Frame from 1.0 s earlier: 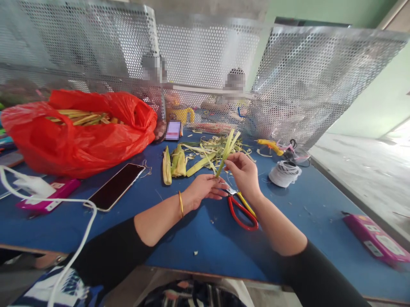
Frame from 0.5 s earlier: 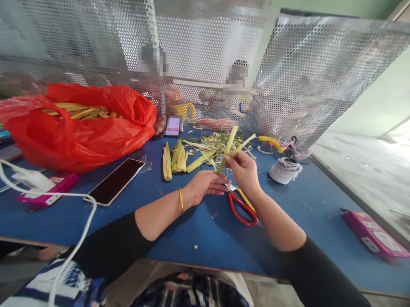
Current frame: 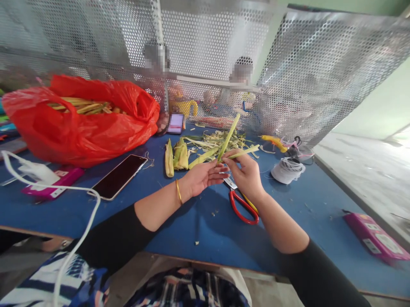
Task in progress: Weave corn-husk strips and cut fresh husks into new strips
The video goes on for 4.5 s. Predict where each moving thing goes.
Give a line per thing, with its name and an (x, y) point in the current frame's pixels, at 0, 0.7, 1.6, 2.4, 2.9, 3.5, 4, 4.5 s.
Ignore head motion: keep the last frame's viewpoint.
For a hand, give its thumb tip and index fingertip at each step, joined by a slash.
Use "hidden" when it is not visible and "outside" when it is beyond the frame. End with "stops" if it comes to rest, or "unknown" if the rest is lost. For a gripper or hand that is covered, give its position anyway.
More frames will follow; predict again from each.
partly woven green husk strips: (221, 158) (209, 163) (218, 163) (207, 161) (214, 162) (216, 165) (218, 175) (207, 164)
left hand: (218, 160)/(224, 166) (210, 156)/(217, 157) (219, 162)/(223, 163) (208, 156)/(215, 153) (215, 159)/(220, 161) (220, 163)/(226, 160) (228, 170)/(227, 175) (210, 157)/(220, 155)
right hand: (225, 159)/(222, 162) (205, 186)/(207, 192) (231, 151)/(233, 156) (217, 172)/(217, 177) (238, 150)/(230, 155) (236, 149)/(240, 163) (228, 156)/(228, 160) (211, 177)/(207, 176)

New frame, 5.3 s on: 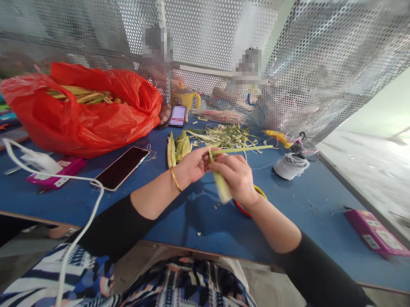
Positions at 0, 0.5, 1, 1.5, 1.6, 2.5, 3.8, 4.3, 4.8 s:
partly woven green husk strips: (213, 155) (218, 154) (213, 151) (216, 153) (217, 155) (228, 162) (226, 160) (225, 161) (223, 163)
left hand: (212, 148)/(222, 147) (213, 147)/(221, 147) (204, 143)/(212, 142) (211, 148)/(218, 150) (214, 149)/(219, 153) (228, 160)/(231, 162) (230, 158)/(224, 163) (231, 161)/(229, 163) (227, 165)/(228, 168)
right hand: (215, 167)/(206, 169) (228, 149)/(227, 157) (219, 160)/(221, 155) (224, 157)/(218, 160) (224, 157)/(220, 160) (231, 154)/(235, 161) (233, 148)/(231, 155) (232, 156)/(238, 166) (229, 161)/(232, 170)

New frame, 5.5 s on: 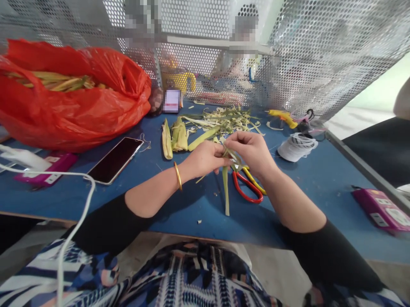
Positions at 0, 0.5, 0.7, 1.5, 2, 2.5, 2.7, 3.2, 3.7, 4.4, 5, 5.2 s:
partly woven green husk strips: (227, 158) (232, 168) (232, 166) (225, 153) (224, 150) (210, 138) (214, 135) (211, 133) (211, 139) (218, 144) (225, 155) (225, 158)
left hand: (231, 165)/(231, 167) (239, 181)/(236, 185) (240, 179)/(235, 183) (235, 153)/(233, 158) (233, 150)/(226, 156) (222, 129)/(217, 139) (226, 136)/(226, 139) (216, 129)/(220, 133) (220, 137)/(220, 137) (229, 138)/(225, 148) (239, 156)/(233, 167) (242, 165)/(236, 175)
right hand: (225, 145)/(228, 149) (228, 138)/(234, 144) (236, 129)/(240, 136) (248, 117)/(246, 128) (238, 122)/(241, 133) (208, 153)/(210, 163) (216, 146)/(216, 160) (216, 161)/(216, 171) (235, 131)/(236, 135) (227, 132)/(227, 146) (236, 127)/(241, 138) (218, 149)/(221, 154)

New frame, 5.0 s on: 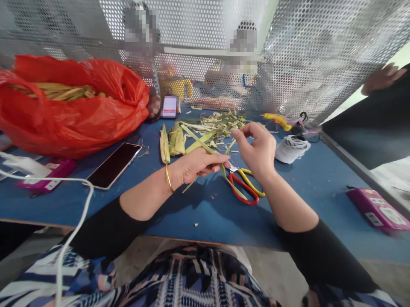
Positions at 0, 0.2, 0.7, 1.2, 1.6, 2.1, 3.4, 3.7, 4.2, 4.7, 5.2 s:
partly woven green husk strips: (219, 159) (220, 161) (225, 165) (229, 167) (228, 168) (218, 154) (223, 164) (224, 160) (221, 151) (212, 137) (212, 140)
left hand: (232, 159)/(228, 170) (235, 168)/(231, 177) (238, 171)/(238, 182) (240, 164)/(240, 185) (241, 166)/(242, 185) (226, 150)/(228, 162) (239, 176)/(235, 185) (235, 162)/(226, 173) (228, 158)/(227, 166) (221, 142)/(224, 139) (220, 141)/(223, 140)
right hand: (230, 131)/(234, 142) (211, 153)/(216, 157) (216, 145)/(224, 151) (219, 142)/(226, 149) (216, 144)/(224, 151) (222, 141)/(234, 151) (214, 156)/(219, 162) (217, 145)/(226, 153) (226, 136)/(226, 144) (207, 153)/(205, 157) (209, 154)/(214, 163)

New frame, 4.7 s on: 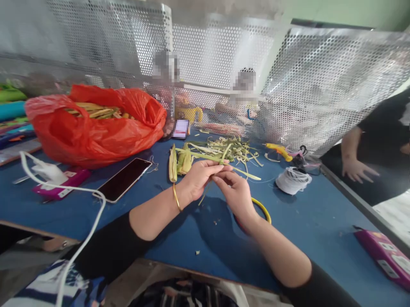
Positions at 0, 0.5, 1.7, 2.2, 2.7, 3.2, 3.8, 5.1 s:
partly woven green husk strips: (220, 163) (219, 166) (221, 170) (224, 178) (226, 182) (228, 187) (219, 169) (229, 189)
left hand: (227, 168)/(230, 166) (226, 168)/(229, 167) (225, 166)/(219, 171) (230, 182)/(226, 187) (234, 187)/(231, 195) (232, 195)/(225, 202) (223, 165)/(225, 172) (235, 195)/(230, 204)
right hand: (214, 177)/(212, 181) (216, 178)/(219, 187) (221, 169)/(226, 182) (228, 167)/(230, 175) (228, 166)/(227, 172) (224, 173)/(227, 183) (223, 171)/(228, 185) (219, 175)/(224, 185)

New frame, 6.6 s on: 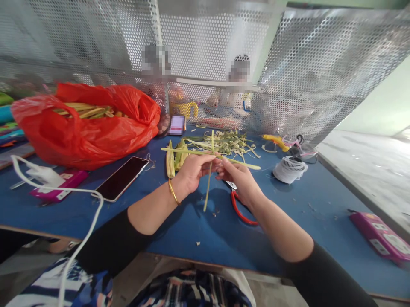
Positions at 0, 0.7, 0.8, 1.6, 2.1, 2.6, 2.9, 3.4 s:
partly woven green husk strips: (213, 157) (220, 156) (223, 154) (224, 155) (217, 162) (226, 186) (212, 169) (206, 163)
left hand: (219, 157)/(219, 156) (220, 165)/(228, 155) (222, 171)/(233, 154) (221, 156)/(228, 156) (224, 160)/(222, 162) (239, 192)/(232, 202) (216, 161)/(218, 168) (207, 153)/(213, 154)
right hand: (217, 157)/(218, 172) (218, 159)/(218, 166) (217, 160)/(218, 168) (232, 157)/(228, 162) (223, 166)/(221, 171) (216, 167)/(225, 177) (220, 170)/(216, 173) (214, 173)/(212, 178)

